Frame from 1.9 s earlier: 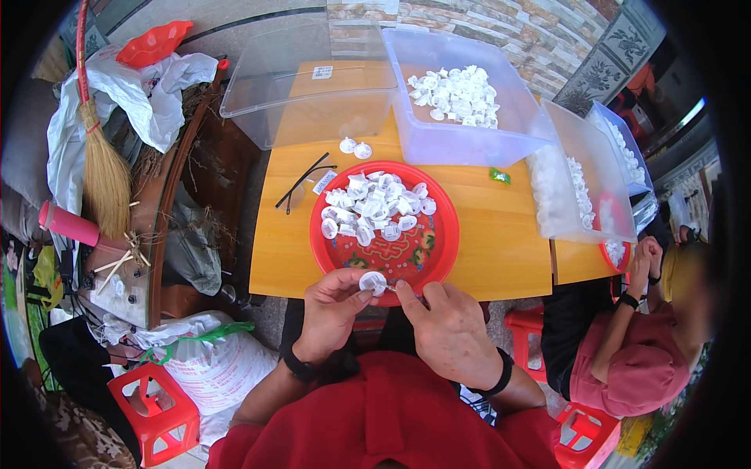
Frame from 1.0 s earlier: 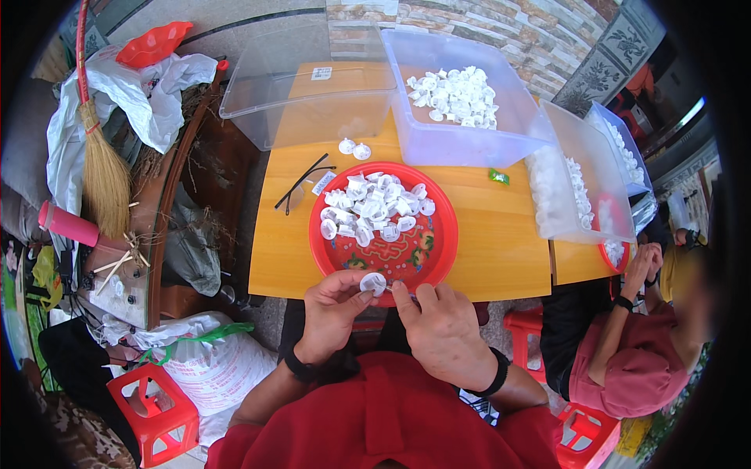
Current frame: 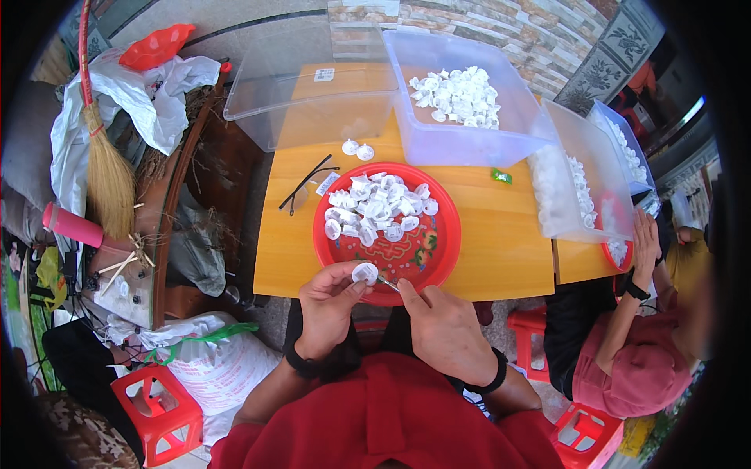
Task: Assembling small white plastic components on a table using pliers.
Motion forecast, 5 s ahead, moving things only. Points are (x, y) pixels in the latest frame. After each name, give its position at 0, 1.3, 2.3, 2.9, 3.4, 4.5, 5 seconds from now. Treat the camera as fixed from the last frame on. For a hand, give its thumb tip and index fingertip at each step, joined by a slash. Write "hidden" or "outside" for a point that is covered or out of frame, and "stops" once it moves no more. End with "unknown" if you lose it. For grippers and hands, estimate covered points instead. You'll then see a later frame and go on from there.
small screwdriver: (391, 285) (393, 288) (388, 295) stops
right hand: (418, 319)/(407, 282) (413, 313)/(404, 285) (413, 329)/(404, 291) (409, 327)/(399, 291) (409, 331)/(403, 295) (396, 316)/(385, 288) (401, 316)/(389, 291)

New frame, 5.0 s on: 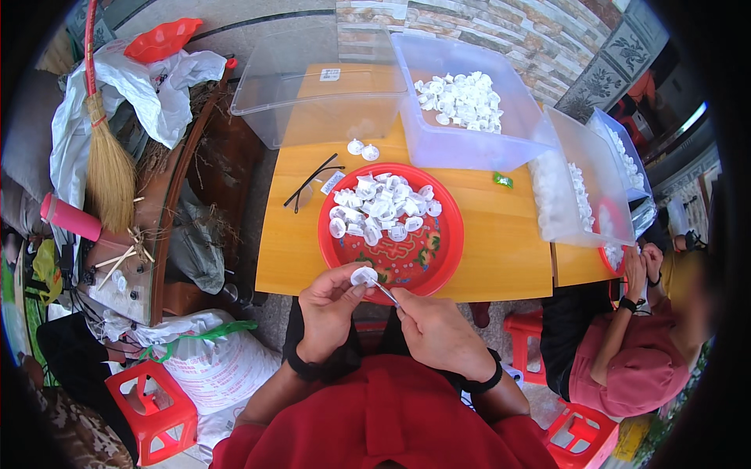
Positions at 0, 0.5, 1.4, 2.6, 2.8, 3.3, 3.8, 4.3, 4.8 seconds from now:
small screwdriver: (390, 295) (386, 292) (394, 273) (378, 229) (392, 240) (406, 269) (429, 273) (426, 301) (407, 293)
white plastic cap: (364, 278) (368, 279) (383, 291) hidden hidden hidden hidden hidden hidden
white plastic cap: (371, 234) (371, 234) (371, 234) (378, 238) (374, 253) (386, 287) (404, 296) (391, 282) (379, 268)
left hand: (363, 287)/(362, 266) (367, 291)/(367, 269) (376, 304)/(379, 281) (352, 281)/(348, 264) (366, 284)/(357, 260) (376, 292)/(382, 272) (399, 310)/(404, 278) (380, 290)/(386, 268) (372, 278)/(376, 255)
right hand: (405, 315)/(395, 290) (403, 318)/(394, 290) (391, 295)/(395, 285) (381, 242)/(393, 239) (381, 256)/(384, 266) (397, 290)/(396, 292) (417, 290)/(412, 287) (433, 315)/(429, 297) (415, 309)/(412, 288)

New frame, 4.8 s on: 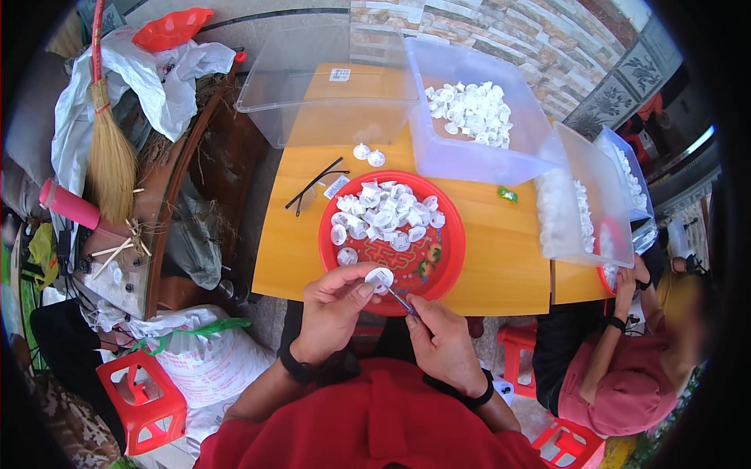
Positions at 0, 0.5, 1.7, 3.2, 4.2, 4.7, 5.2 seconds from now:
small screwdriver: (405, 305) (399, 303) (398, 297) (395, 291) (395, 293) (393, 294) (397, 299)
right hand: (412, 322)/(411, 301) (408, 318)/(408, 289) (406, 315)/(388, 277) (422, 325)/(411, 288) (416, 322)/(408, 286) (409, 315)/(396, 280) (404, 313)/(386, 280)

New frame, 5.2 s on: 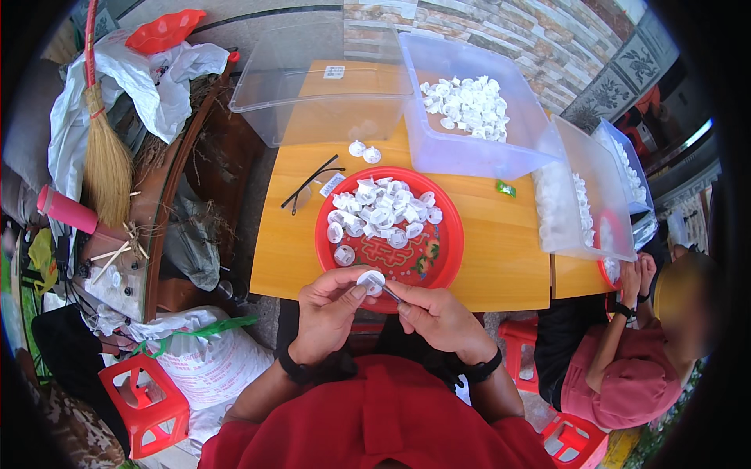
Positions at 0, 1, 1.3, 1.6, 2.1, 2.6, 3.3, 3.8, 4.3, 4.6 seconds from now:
right hand: (402, 310)/(384, 278) (414, 315)/(405, 281) unknown

